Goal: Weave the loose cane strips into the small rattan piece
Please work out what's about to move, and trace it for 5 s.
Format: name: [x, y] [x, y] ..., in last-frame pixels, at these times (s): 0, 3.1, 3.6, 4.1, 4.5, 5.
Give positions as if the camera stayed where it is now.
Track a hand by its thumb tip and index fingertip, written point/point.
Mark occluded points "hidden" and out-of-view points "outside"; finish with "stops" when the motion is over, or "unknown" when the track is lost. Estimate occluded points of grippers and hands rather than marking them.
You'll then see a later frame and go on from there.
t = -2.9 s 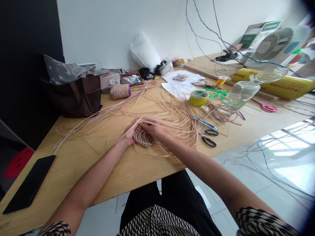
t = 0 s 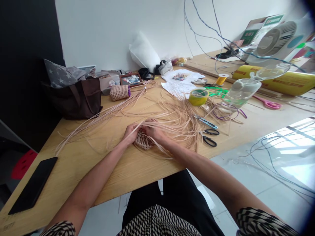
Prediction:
small woven rattan piece with long loose cane strips: [144, 138] [157, 128] [143, 132] [144, 131] [151, 127] [147, 130]
left hand: [144, 126]/[143, 128] [170, 121]/[154, 85] [141, 100]/[136, 90] [141, 123]/[140, 124] [137, 140]/[143, 138] [142, 129]/[141, 131]

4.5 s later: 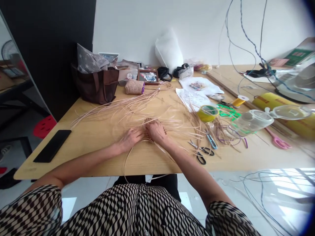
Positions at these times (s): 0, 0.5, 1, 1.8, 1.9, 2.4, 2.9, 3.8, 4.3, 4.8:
small woven rattan piece with long loose cane strips: [153, 129] [149, 130] [148, 131] [149, 127] [148, 125] stops
left hand: [138, 137]/[144, 137] [145, 128]/[144, 130] [144, 129]/[143, 126] [148, 129]/[148, 130] [147, 129]/[147, 130] [144, 129]/[147, 131] unknown

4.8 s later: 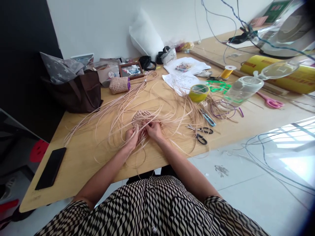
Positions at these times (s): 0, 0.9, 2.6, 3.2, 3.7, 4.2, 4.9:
blue-handled snips: [208, 119] [208, 119] [205, 115] [175, 129] [149, 130] stops
right hand: [144, 123]/[144, 128] [146, 131]/[143, 133] [207, 120]/[208, 122] [180, 137]/[178, 126] [149, 132]/[148, 128] [148, 132]/[146, 127] unknown

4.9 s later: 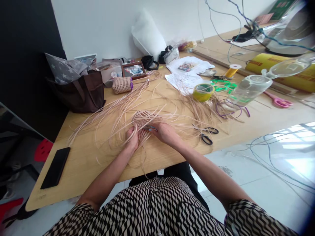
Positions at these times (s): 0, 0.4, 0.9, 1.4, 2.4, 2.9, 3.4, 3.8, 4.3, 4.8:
blue-handled snips: [151, 129] [151, 129] [150, 128] [150, 129] [206, 119] stops

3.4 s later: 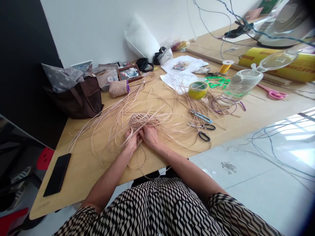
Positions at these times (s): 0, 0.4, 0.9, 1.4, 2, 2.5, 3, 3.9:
small woven rattan piece with long loose cane strips: [143, 121] [143, 121] [143, 121] [144, 122] [143, 121] [144, 121] [144, 119] [148, 127]
right hand: [140, 130]/[141, 129] [142, 130]/[141, 126] [143, 130]/[139, 126] [142, 130]/[139, 127] [142, 129]/[138, 127] [142, 130]/[138, 127] [146, 127]/[144, 129] [142, 133]/[149, 132]

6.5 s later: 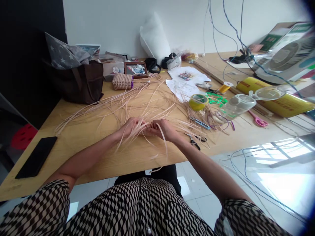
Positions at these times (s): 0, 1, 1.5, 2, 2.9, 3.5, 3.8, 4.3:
left hand: [147, 129]/[146, 129] [147, 128]/[147, 129] [148, 129]/[146, 130] [147, 128]/[147, 130] [145, 129]/[146, 131] [141, 125]/[142, 126] [143, 135]/[142, 134] [142, 135]/[142, 135]
right hand: [148, 131]/[155, 132] [149, 129]/[153, 132] [150, 130]/[152, 132] [150, 131]/[152, 132] [149, 136]/[146, 137] [146, 142]/[143, 142] [148, 141]/[144, 141] [152, 138]/[145, 140]

